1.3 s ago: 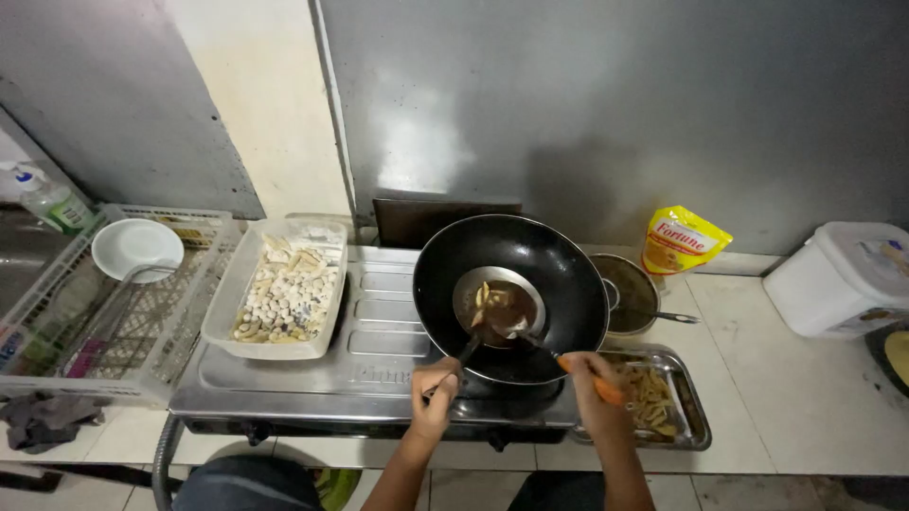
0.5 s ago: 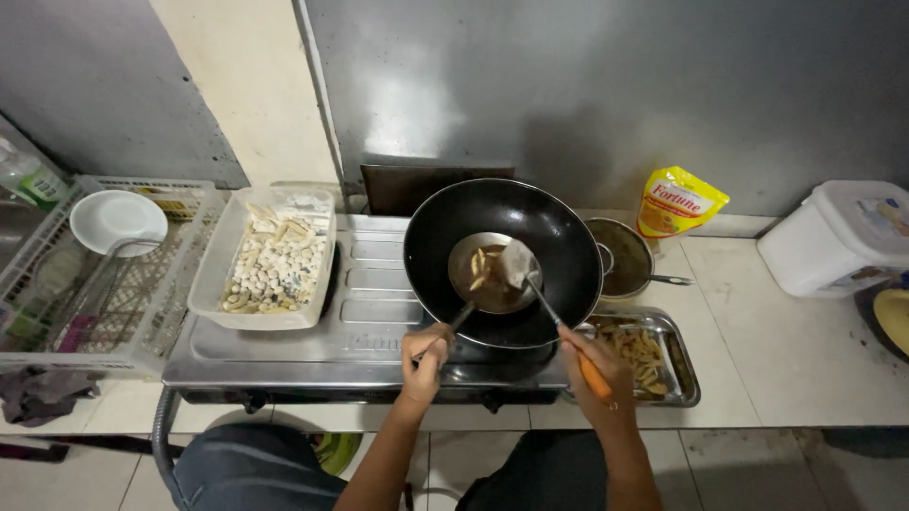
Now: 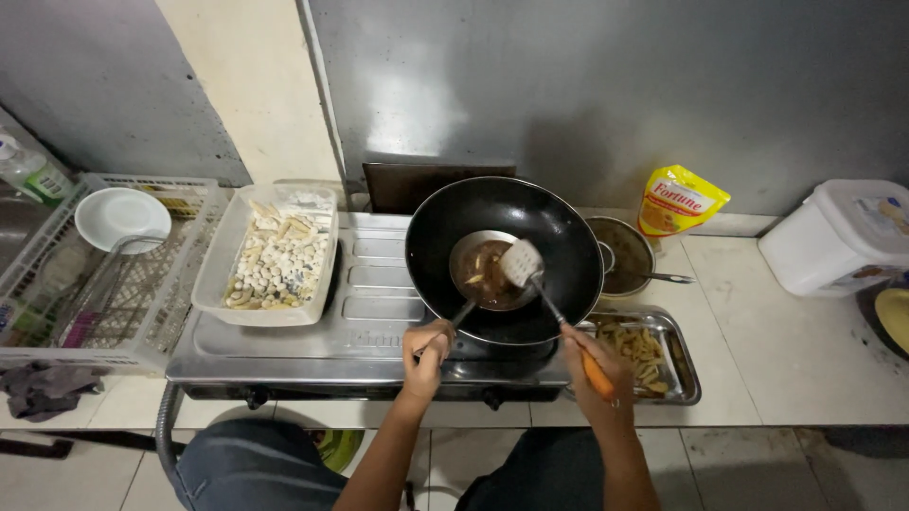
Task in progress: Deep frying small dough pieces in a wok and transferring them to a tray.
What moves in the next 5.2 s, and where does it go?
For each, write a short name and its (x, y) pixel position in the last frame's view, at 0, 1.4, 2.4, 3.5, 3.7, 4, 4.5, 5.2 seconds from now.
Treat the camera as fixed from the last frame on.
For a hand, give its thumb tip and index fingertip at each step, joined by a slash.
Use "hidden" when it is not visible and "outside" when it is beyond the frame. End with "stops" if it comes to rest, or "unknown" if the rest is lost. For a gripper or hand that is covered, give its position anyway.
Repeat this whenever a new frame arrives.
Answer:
round perforated metal skimmer: (486, 284) (487, 284) (486, 284) (486, 283) (484, 283) (485, 285) (486, 284) (504, 273)
metal spatula with orange handle: (555, 314) (555, 295) (564, 300) (541, 311) (555, 306) (544, 307) (548, 305) (583, 307)
small batch of golden fried dough pieces: (481, 273) (482, 265) (480, 270) (477, 271) (478, 273) (481, 272) (480, 273) (504, 263)
left hand: (442, 339)/(434, 357) (441, 339)/(432, 355) (441, 339)/(434, 355) (442, 337)/(433, 357) (441, 340)/(434, 357) (442, 338)/(435, 357) (442, 337)/(435, 357) (487, 313)/(476, 327)
right hand: (568, 342)/(566, 327) (564, 334)/(564, 316) (568, 334)/(569, 317) (550, 341)/(548, 329) (556, 343)/(555, 330) (549, 342)/(548, 330) (552, 343)/(550, 328) (585, 348)/(589, 330)

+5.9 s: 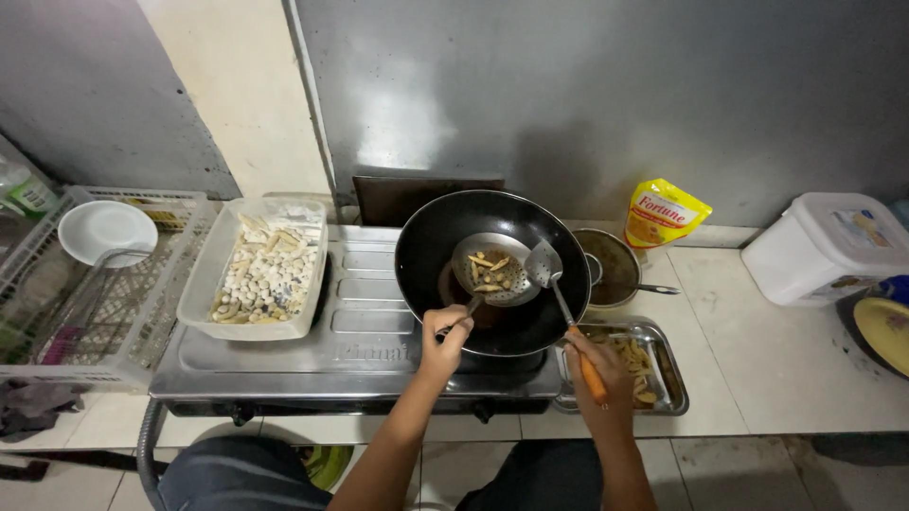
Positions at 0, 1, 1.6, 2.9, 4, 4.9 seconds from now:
round perforated metal skimmer: (489, 282) (489, 287) (484, 290) (467, 294) stops
metal spatula with orange handle: (565, 312) (549, 280) (541, 287) (514, 306) (555, 307) (542, 311)
small batch of golden fried dough pieces: (489, 271) (482, 270) (479, 282) (462, 279) stops
left hand: (469, 320)/(460, 334) (467, 331)/(459, 339) (464, 341)/(448, 349) (439, 357)/(422, 361) (438, 360)/(424, 366) (435, 356)/(429, 364)
right hand: (569, 348)/(572, 331) (574, 278)/(565, 275) (557, 285)/(551, 287) (529, 306)/(525, 309) (570, 307)/(571, 302) (554, 341)/(554, 323)

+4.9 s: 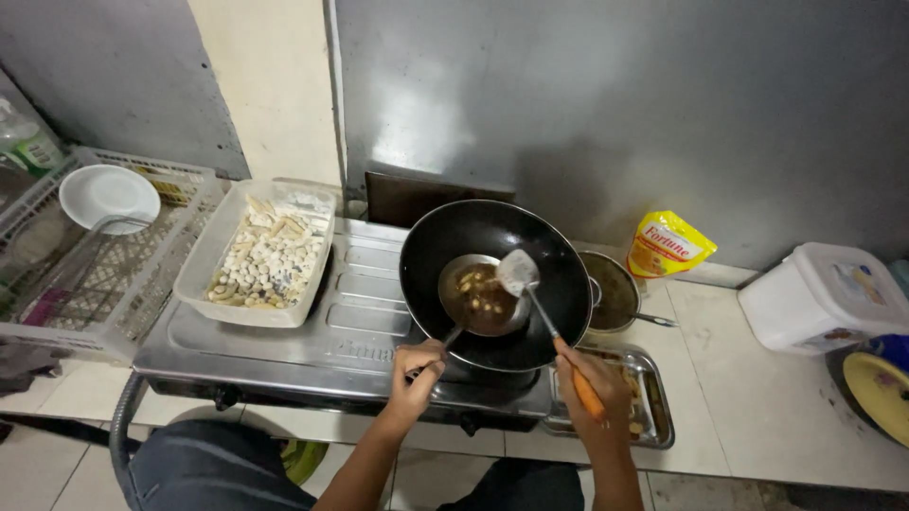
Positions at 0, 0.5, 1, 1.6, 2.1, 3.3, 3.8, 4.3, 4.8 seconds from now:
round perforated metal skimmer: (476, 308) (490, 302) (497, 296) (491, 299) (490, 303) (482, 315) stops
metal spatula with orange handle: (551, 329) (563, 334) (575, 344) (551, 333) (549, 337) (555, 346) (541, 348) (553, 341) (546, 350)
small batch of golden fried dough pieces: (479, 291) (488, 286) (498, 276) (487, 276) (482, 278) (482, 302) stops
left hand: (439, 364)/(431, 370) (462, 354)/(462, 354) (496, 339)/(488, 342) (487, 349)/(480, 350) (480, 348)/(473, 348) (467, 372)/(454, 377) (456, 380)/(438, 380) stops
right hand: (560, 360)/(561, 342) (573, 371)/(574, 355) (584, 382)/(588, 368) (553, 369)/(555, 353) (556, 377)/(553, 356) (559, 386)/(560, 367) (549, 392)/(550, 373) (556, 387)/(558, 370) (549, 394)/(552, 377)

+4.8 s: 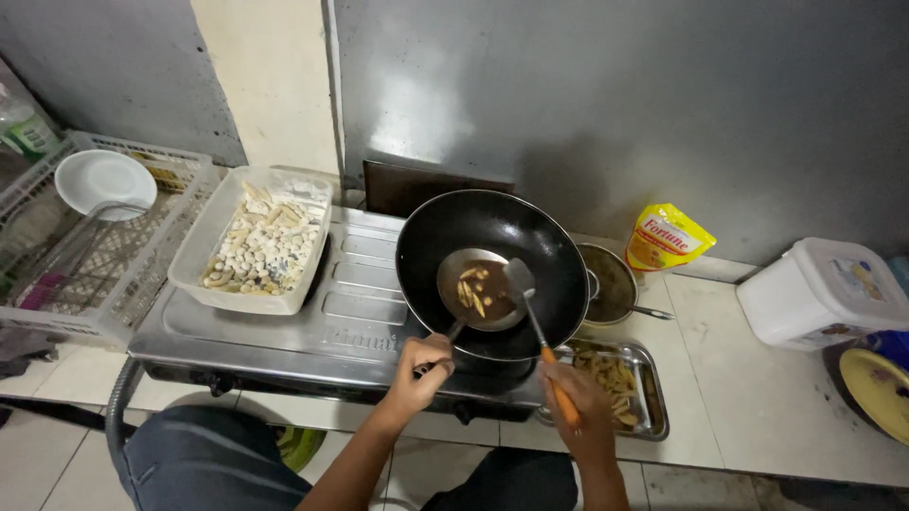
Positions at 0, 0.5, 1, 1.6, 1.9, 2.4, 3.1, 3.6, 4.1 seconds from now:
round perforated metal skimmer: (474, 302) (488, 287) (500, 278) (498, 276) (497, 277) (497, 276) (494, 289) (487, 283) (483, 285)
metal spatula with orange handle: (541, 338) (571, 334) (583, 336) (579, 338) (577, 339) (578, 339) (593, 342) (589, 338) (568, 327)
small batch of golden fried dough pieces: (473, 290) (488, 277) (501, 268) (499, 266) (497, 265) (500, 267) (488, 281) (481, 262) (480, 265)
left hand: (450, 365)/(429, 367) (484, 343)/(472, 343) (502, 328)/(492, 326) (497, 323)/(486, 323) (496, 324)/(485, 324) (494, 306)/(485, 285) (505, 312)/(514, 315) (495, 353)/(491, 369) (478, 363)/(471, 375)
right hand: (543, 382)/(546, 365) (573, 382)/(578, 367) (584, 383)/(591, 366) (580, 384)/(585, 368) (576, 384)/(581, 367) (577, 384)/(583, 366) (593, 394)/(599, 381) (597, 396)/(601, 382) (565, 383)/(569, 366)

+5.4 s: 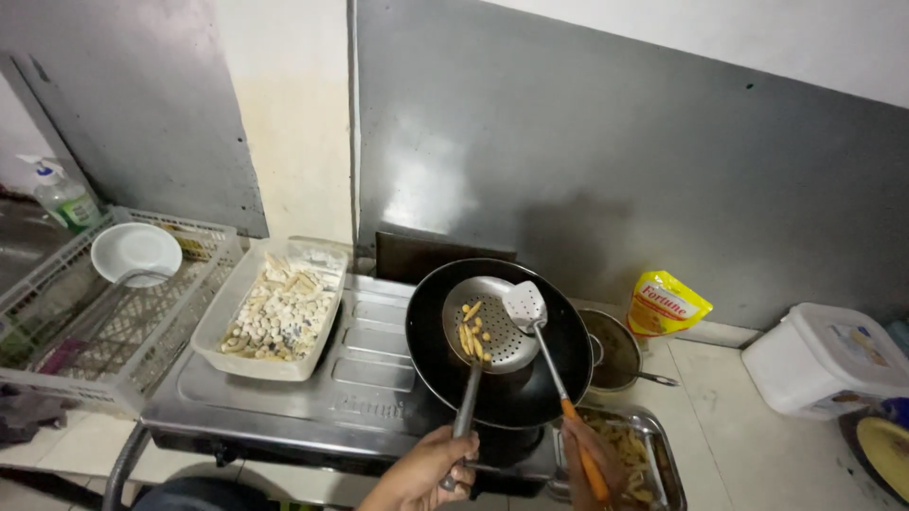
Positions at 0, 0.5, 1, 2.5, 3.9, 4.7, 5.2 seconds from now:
round perforated metal skimmer: (484, 342) (481, 343) (543, 345) (611, 345) (603, 343) stops
metal spatula with orange handle: hidden (538, 397) (648, 391) (633, 383) hidden hidden hidden
small batch of golden fried dough pieces: (472, 332) (469, 335) (531, 337) (604, 351) hidden hidden hidden
left hand: (477, 438)/(469, 440) (469, 437)/(472, 433) (538, 442)/(531, 452) (621, 441)/(626, 451) (259, 334)/(263, 322) (281, 361)/(278, 346) (285, 341)/(287, 327)

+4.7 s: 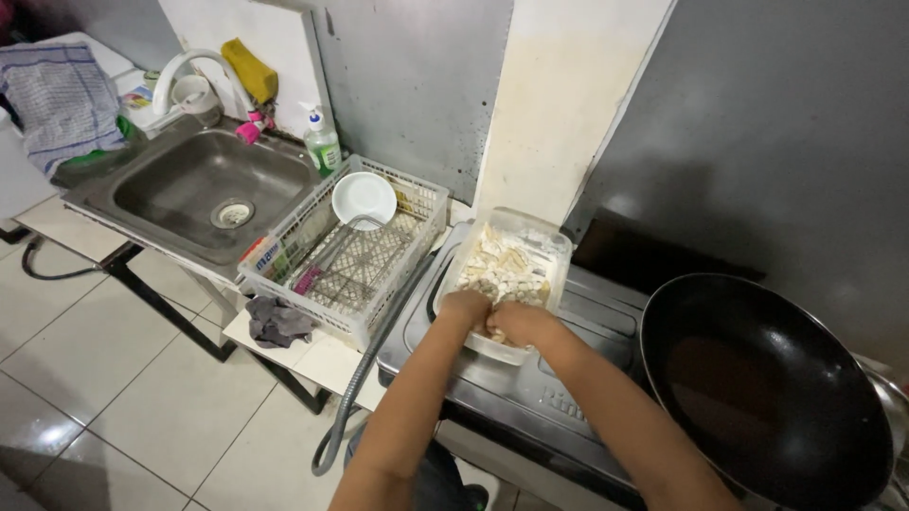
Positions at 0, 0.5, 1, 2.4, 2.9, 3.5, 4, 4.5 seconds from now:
handful of floured raw dough pieces: hidden (487, 297) (465, 270) (462, 290) (473, 293) (635, 306) (709, 393) (715, 399)
few floured raw dough pieces: hidden hidden hidden (482, 313) (583, 332) (714, 406) (745, 439) (718, 417)
left hand: (483, 335)/(480, 319) (492, 318)/(492, 303) (461, 249)/(475, 256) (451, 264)/(462, 271) (473, 269)/(482, 278) (650, 313)/(649, 302) (706, 395)/(712, 378) (710, 399)/(712, 384)
right hand: (507, 338)/(493, 331) (500, 316)/(499, 304) (494, 336)/(505, 333) (490, 323)/(494, 320) (596, 344)/(598, 339) (730, 421)/(749, 429) (736, 450)/(747, 450) (782, 440)/(764, 427)

